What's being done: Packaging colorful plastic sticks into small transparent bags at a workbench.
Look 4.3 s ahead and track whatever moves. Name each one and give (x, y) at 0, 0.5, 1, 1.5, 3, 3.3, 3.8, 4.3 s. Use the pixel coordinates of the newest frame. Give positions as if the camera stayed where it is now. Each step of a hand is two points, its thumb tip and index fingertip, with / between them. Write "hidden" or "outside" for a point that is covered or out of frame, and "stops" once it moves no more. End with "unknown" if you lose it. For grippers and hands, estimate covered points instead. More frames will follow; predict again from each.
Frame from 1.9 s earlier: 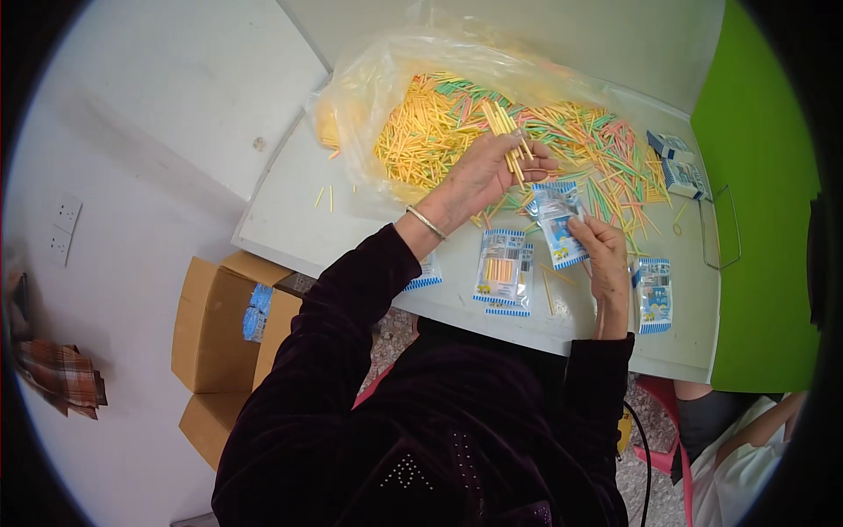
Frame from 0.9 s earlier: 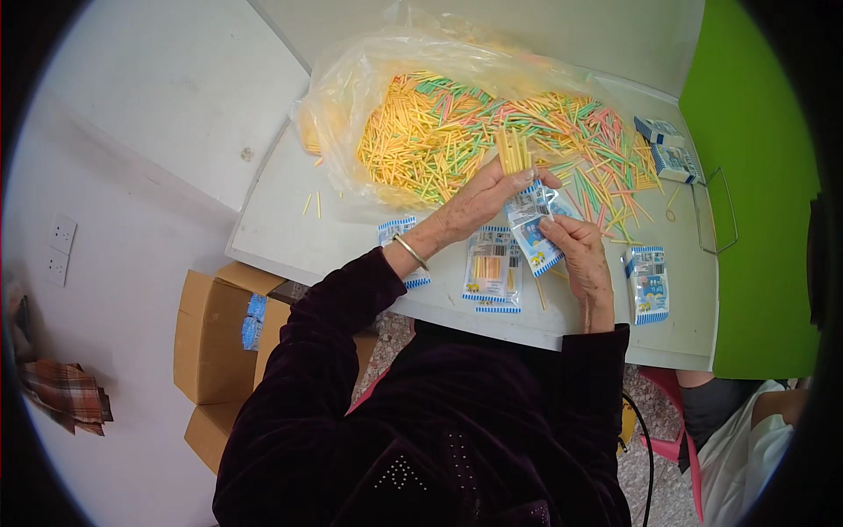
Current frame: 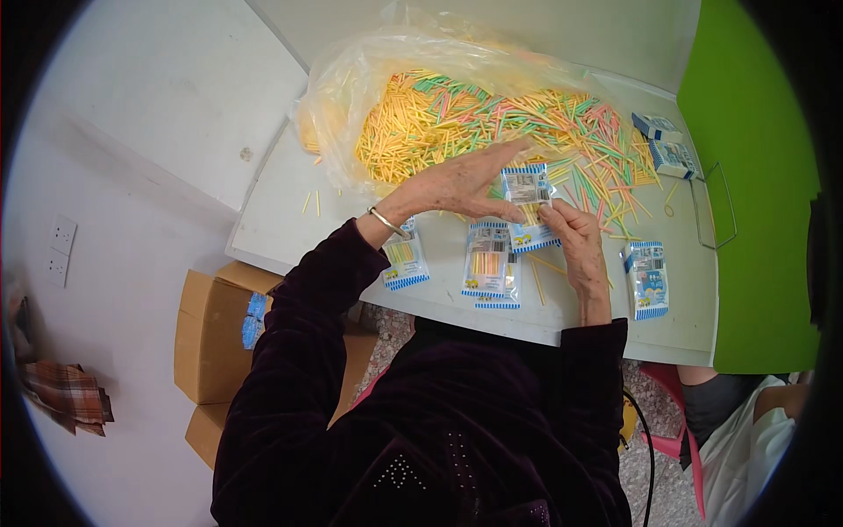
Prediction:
small blue-printed clear bag: (529, 208) (546, 196) (620, 188) (596, 190) (460, 258) stops
small blue-printed clear bag: (553, 224) (553, 224) (553, 224) (553, 224) (542, 214) (545, 213) (544, 211) (523, 226)
bunch of yellow plastic sticks: (529, 211) (545, 208) (614, 194) (591, 198) (458, 263) stops
left hand: (521, 217)/(526, 143) (543, 185)/(554, 156) (562, 179)/(560, 172) (549, 167)/(554, 160) (478, 243)/(481, 223) (519, 210)/(518, 188) (534, 195)/(538, 186) (504, 195)/(506, 183)
right hand: (544, 209)/(533, 215) (547, 212)/(538, 206) (619, 199)/(608, 190) (595, 203)/(583, 199) (557, 230)/(566, 207) (565, 218)/(575, 199) (551, 213)/(559, 213) (533, 224)/(532, 226)

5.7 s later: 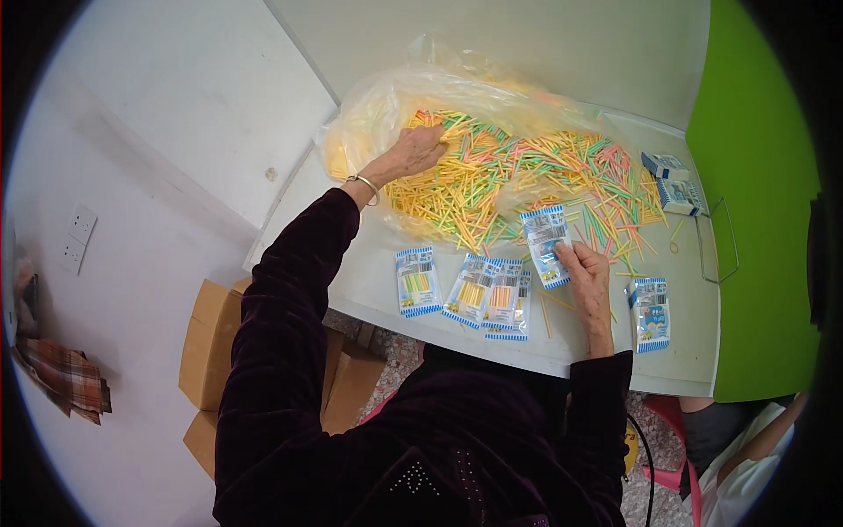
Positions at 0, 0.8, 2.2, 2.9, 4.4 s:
small blue-printed clear bag: (549, 245) (582, 153) (560, 230) (561, 238) (553, 239)
bunch of yellow plastic sticks: hidden (555, 205) (528, 136) (530, 152) (523, 169)
left hand: (442, 148)/(435, 143) (567, 211)/(564, 227) (541, 126)/(555, 145) (543, 140)/(565, 167) (534, 157)/(559, 182)
right hand: (559, 247)/(551, 256) (593, 161)/(583, 151) (569, 233)/(560, 230) (565, 238)/(555, 240) (559, 243)/(551, 245)

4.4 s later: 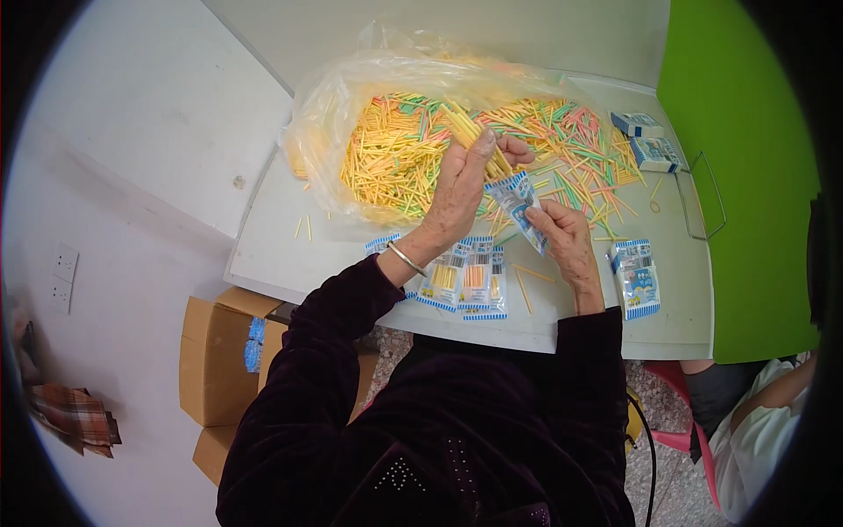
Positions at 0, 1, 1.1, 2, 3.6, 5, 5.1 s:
small blue-printed clear bag: (523, 211) (518, 211) (518, 211) (518, 209) (515, 247) (522, 206) (514, 211)
bunch of yellow plastic sticks: (478, 142) (495, 158) (493, 158) (498, 167) (514, 253) (525, 215) (518, 219)
left hand: (488, 128)/(520, 151) (508, 160)/(528, 173) (505, 159)/(523, 169) (474, 121)/(477, 119) (512, 206)/(514, 191) (517, 207)/(522, 178) (514, 204)/(517, 178)
right hand: (529, 214)/(522, 217) (527, 215)/(518, 213) (526, 213)/(518, 211) (527, 210)/(519, 210) (527, 206)/(515, 206) (519, 224)/(509, 221) (513, 231)/(503, 229)

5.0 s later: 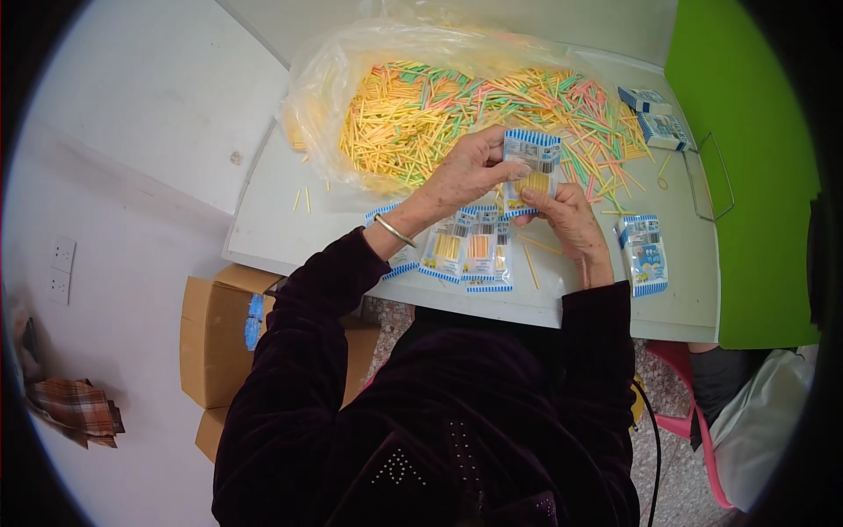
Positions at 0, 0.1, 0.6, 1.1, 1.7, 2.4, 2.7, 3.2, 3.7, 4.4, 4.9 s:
small blue-printed clear bag: (531, 173) (522, 177) (439, 236) stops
small blue-printed clear bag: hidden (637, 251) (637, 251) (649, 243) (620, 210) (588, 220) (612, 207) (625, 210) (634, 217) stops
small blue-printed clear bag: hidden hidden hidden hidden (614, 221) (577, 224) (566, 203) (443, 201) stops
bunch of yellow plastic sticks: (532, 183) (525, 188) (439, 237) stops
left hand: (524, 174)/(529, 146) (522, 171)/(524, 146) (452, 216)/(452, 190) (502, 207)/(503, 185) (592, 187)/(592, 166) (578, 186)/(570, 184) (540, 175)/(531, 175) (518, 292)/(542, 276) (523, 187)/(525, 174) (492, 187)/(501, 161) (519, 172)/(528, 164)
right hand: (526, 192)/(515, 190) (519, 199)/(509, 198) (644, 209)/(664, 202) (658, 236)/(667, 234) (621, 206)/(623, 206) (599, 212)/(606, 237) (625, 207)/(618, 216) (633, 209)/(621, 216) (639, 216)/(627, 227) stops

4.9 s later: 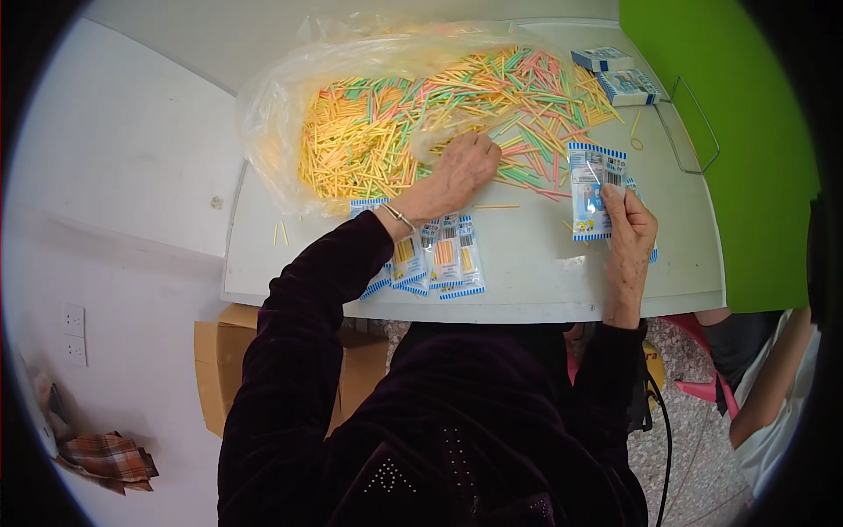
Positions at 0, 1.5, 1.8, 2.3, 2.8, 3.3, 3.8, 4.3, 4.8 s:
small blue-printed clear bag: (597, 191) (628, 184) (600, 186) (530, 146) (529, 139) (523, 134) (496, 167) (493, 174) (493, 178)
bunch of multicolored plastic sticks: hidden hidden (504, 112) (484, 155) (478, 138) (462, 128) (430, 98) (433, 102) (430, 108)
left hand: (479, 165)/(487, 155) (521, 145)/(523, 140) (502, 127)/(503, 117) (490, 131)/(502, 130) (501, 133)/(499, 126) (478, 126)/(484, 123) (414, 65)/(435, 77) (425, 70)/(453, 86) (423, 79)/(464, 102)
right hand: (608, 190)/(598, 200) (641, 191)/(627, 189) (616, 184)/(605, 185) (542, 150)/(534, 135) (537, 142)/(523, 127) (539, 137)/(533, 132) (506, 159)/(499, 164) (506, 164)/(495, 174) (504, 168)/(493, 177)

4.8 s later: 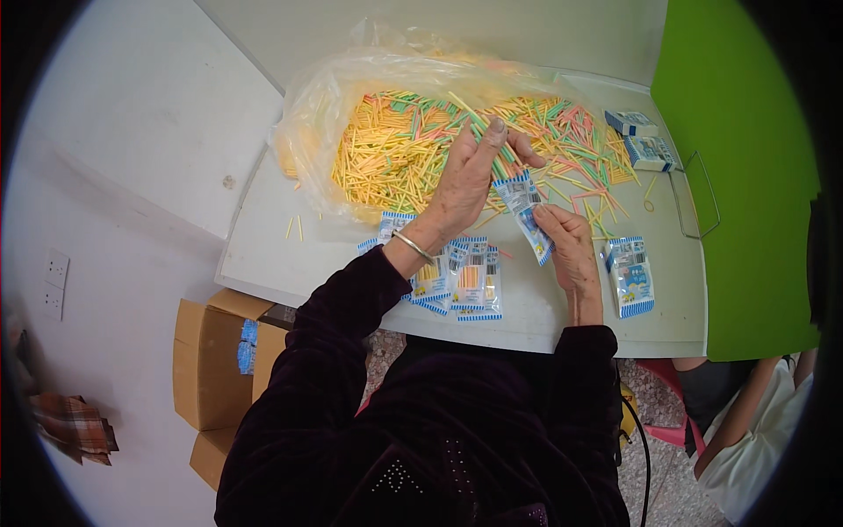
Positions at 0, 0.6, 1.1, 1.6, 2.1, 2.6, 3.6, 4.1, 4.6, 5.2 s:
small blue-printed clear bag: (526, 216) (525, 220) (520, 219) (529, 211) (525, 211) (521, 219) (468, 279) stops
small blue-printed clear bag: (630, 275) (630, 275) (630, 275) (630, 275) (630, 275) (630, 275) (632, 266) (573, 239) (549, 258) (596, 255)
bunch of multicolored plastic sticks: (494, 142) (488, 151) (504, 175) (527, 217) (522, 220) (515, 229) (465, 277) stops
left hand: (496, 116)/(523, 144) (498, 138)/(523, 159) (512, 160)/(528, 165) (527, 187)/(539, 168) (533, 199)/(537, 169) (529, 211)/(539, 185) (510, 257)/(514, 228) (564, 235)/(566, 225) (546, 242)/(549, 237) (581, 249)/(586, 242)
right hand: (539, 209)/(526, 216) (539, 213)/(525, 217) (534, 215)/(522, 215) (540, 210)/(528, 203) (526, 221)/(518, 217) (521, 228)/(510, 229) (644, 267)/(654, 267) (583, 250)/(587, 245) (563, 267)/(567, 267) (598, 268)/(601, 273)

